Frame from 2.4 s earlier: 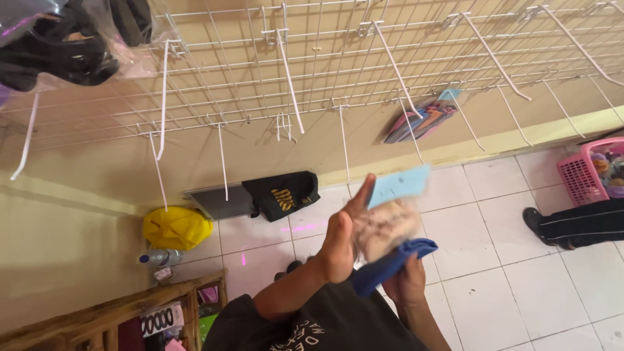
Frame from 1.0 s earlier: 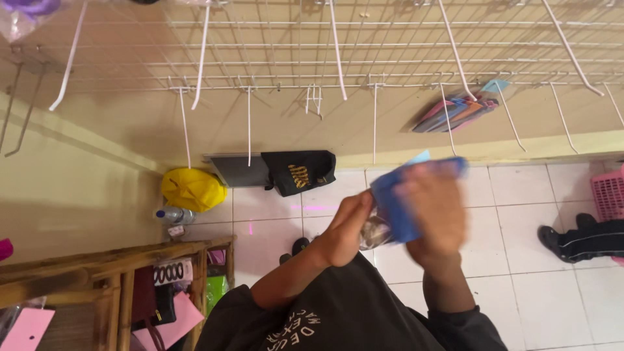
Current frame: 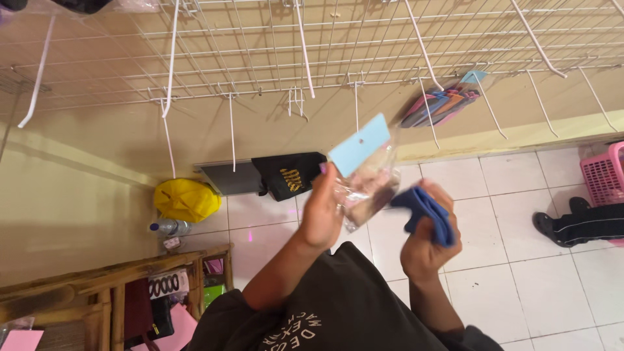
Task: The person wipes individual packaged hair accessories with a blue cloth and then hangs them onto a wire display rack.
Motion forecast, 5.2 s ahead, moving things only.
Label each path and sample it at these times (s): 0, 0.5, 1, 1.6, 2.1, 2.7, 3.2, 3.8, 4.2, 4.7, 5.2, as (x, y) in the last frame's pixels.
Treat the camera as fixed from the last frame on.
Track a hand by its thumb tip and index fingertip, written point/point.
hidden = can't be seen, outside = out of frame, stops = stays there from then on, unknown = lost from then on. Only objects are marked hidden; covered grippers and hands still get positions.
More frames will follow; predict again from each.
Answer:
blue cloth: (427, 212) (408, 231) (388, 232) (455, 230) (464, 221) (462, 200) (429, 219) (419, 182) (421, 207) (421, 208) (373, 226)
beige hair clip packet with blue card: (366, 174) (356, 169) (352, 167) (373, 194) (386, 188) (368, 178) (364, 178) (383, 199) (353, 181) (356, 196) (391, 189)
left hand: (330, 165)/(364, 151) (316, 154)/(357, 136) (316, 155)/(341, 129) (340, 178)/(369, 157) (344, 173)/(371, 142) (311, 167)/(340, 129) (315, 174)/(341, 138) (358, 184)/(382, 163) (315, 162)/(346, 138) (315, 167)/(351, 149) (331, 175)/(384, 159)
right hand: (424, 218)/(424, 192) (409, 219)/(392, 210) (387, 230)/(371, 221) (462, 228)/(439, 212) (482, 218)/(464, 204) (471, 199)/(462, 181) (452, 205)/(423, 210) (420, 194)/(424, 163) (431, 201)/(416, 192) (426, 203)/(421, 188) (359, 239)/(353, 217)

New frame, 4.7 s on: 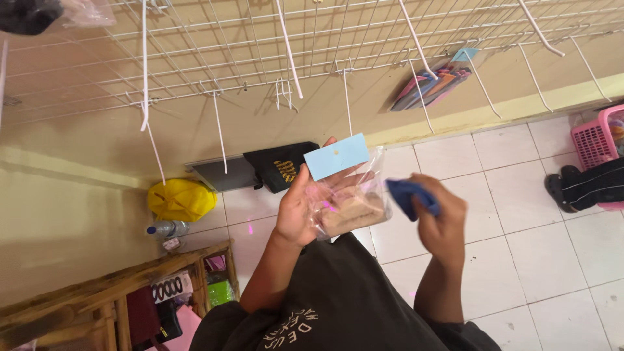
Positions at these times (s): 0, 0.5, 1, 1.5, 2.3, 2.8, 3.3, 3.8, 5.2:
blue cloth: (412, 197) (365, 219) (352, 235) (358, 229) (400, 237) (393, 225) (399, 234) (405, 222) (456, 103)
beige hair clip packet with blue card: (346, 189) (381, 181) (347, 176) (377, 191) (363, 221) (380, 188) (362, 204) (399, 196) (369, 85)
left hand: (302, 163)/(338, 141) (318, 170)/(373, 149) (313, 158)/(344, 138) (347, 185)/(377, 167) (315, 240)/(338, 175) (343, 217)/(334, 166) (337, 197)/(356, 171) (389, 203)/(411, 183) (337, 64)/(334, 52)
right hand: (418, 192)/(412, 177) (352, 233)/(344, 210) (368, 250)/(343, 227) (359, 246)/(346, 217) (429, 208)/(394, 207) (390, 220)/(389, 210) (397, 232)/(390, 218) (412, 236)/(408, 207) (479, 104)/(441, 59)

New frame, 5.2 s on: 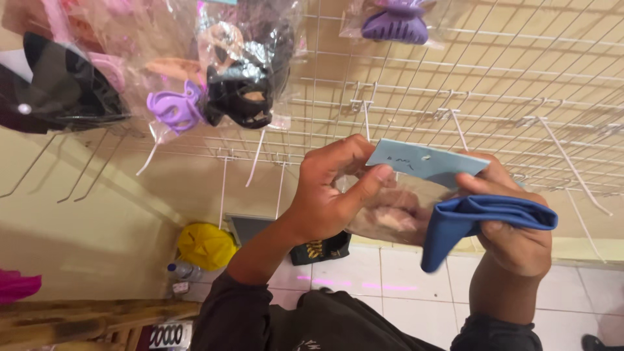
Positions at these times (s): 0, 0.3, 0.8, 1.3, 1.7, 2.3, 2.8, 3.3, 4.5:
blue cloth: (473, 220) (493, 166) (511, 156) (534, 112) (533, 62) (503, 64) (468, 57) (443, 58) (231, 347)
beige hair clip packet with blue card: (408, 193) (426, 141) (462, 104) (463, 91) (459, 50) (440, 45) (413, 44) (401, 2) hidden
left hand: (387, 172)/(386, 164) (402, 132)/(399, 103) (438, 69)/(423, 71) (447, 38)/(439, 30) outside outside outside (385, 16)/outside outside
right hand: (490, 225)/(464, 185) (509, 162)/(505, 115) (528, 137)/(523, 75) (575, 92)/(548, 65) (571, 43)/(517, 11) (535, 28)/outside (484, 26)/outside (463, 28)/outside (229, 344)/(203, 338)

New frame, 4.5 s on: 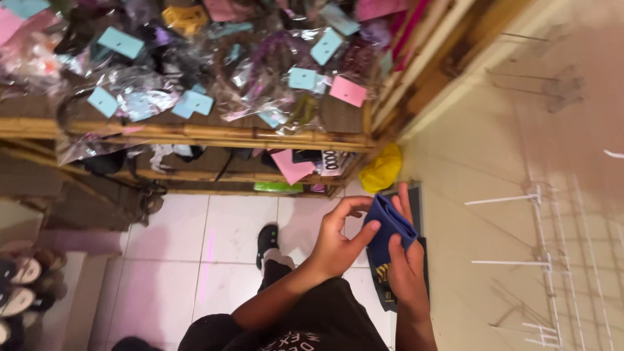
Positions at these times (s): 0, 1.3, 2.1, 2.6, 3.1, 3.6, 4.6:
blue cloth: (388, 230) (103, 93) (88, 38) (93, 46) (80, 17) (81, 21) (176, 164)
black headband packet with blue card: (86, 125) (86, 125) (86, 125) (75, 46) (115, 95) stops
left hand: (377, 224)/(372, 203) (45, 38)/(49, 44) (32, 28)/outside (5, 1)/(2, 1) outside outside (82, 92)/(115, 90)
right hand: (397, 232)/(392, 201) (109, 69)/(97, 61) (92, 24)/(93, 16) (99, 24)/(100, 24) outside (100, 3)/outside (190, 155)/(182, 141)

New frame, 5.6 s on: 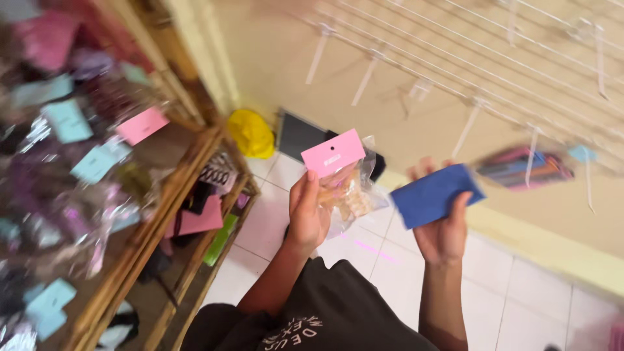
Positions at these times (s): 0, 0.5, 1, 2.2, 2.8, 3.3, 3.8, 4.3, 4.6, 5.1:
blue cloth: (437, 196) (383, 174) (443, 168) (522, 182) (496, 165) (486, 167) (506, 192) (483, 216) (529, 216) (509, 210)
tan hair clip packet with pink card: (341, 182) (427, 123) (449, 175) (542, 177) (494, 185) (495, 180) (520, 198) (575, 190) (524, 200) (521, 194)
left hand: (312, 172)/(335, 157) (382, 168)/(397, 156) (405, 181)/(426, 177) (477, 176)/(499, 187) (451, 167)/(475, 172) (447, 168)/(467, 174) (465, 184)/(483, 196) (479, 179)/(492, 196) (453, 189)/(457, 206) (495, 202)/(503, 196)
right hand: (458, 194)/(432, 167) (385, 190)/(394, 144) (441, 179)/(464, 138) (517, 194)/(559, 158) (488, 176)/(531, 145) (489, 182)/(517, 144) (500, 209)/(537, 174) (481, 239)/(498, 196) (517, 228)/(552, 203) (508, 228)/(543, 191)

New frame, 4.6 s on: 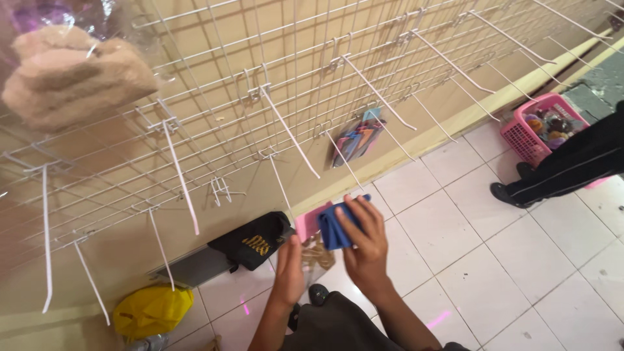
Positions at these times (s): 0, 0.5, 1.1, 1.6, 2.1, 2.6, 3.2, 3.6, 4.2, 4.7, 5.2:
blue cloth: (340, 224) (319, 250) (280, 248) (293, 291) (350, 258) (334, 261) (329, 259) (324, 253) (339, 271) (333, 271) (333, 273)
tan hair clip packet with pink card: (313, 244) (305, 258) (291, 280) (310, 237) (328, 274) (336, 295) (329, 292) (314, 276) (342, 306) (361, 247) (348, 243)
left hand: (293, 236)/(314, 235) (305, 254)/(315, 224) (278, 260)/(292, 231) (267, 260)/(309, 240) (299, 260)/(335, 245) (311, 266)/(342, 235) (310, 268)/(335, 244) (283, 255)/(309, 227) (331, 280)/(347, 248) (338, 267)/(352, 244) (340, 269)/(342, 229)
right hand: (348, 234)/(338, 206) (336, 258)/(318, 217) (299, 248)/(275, 217) (306, 290)/(283, 262) (355, 260)/(353, 222) (353, 263)/(338, 230) (342, 265)/(332, 227) (335, 263)/(324, 226) (352, 272)/(348, 238) (352, 285)/(335, 248) (344, 288)/(330, 252)

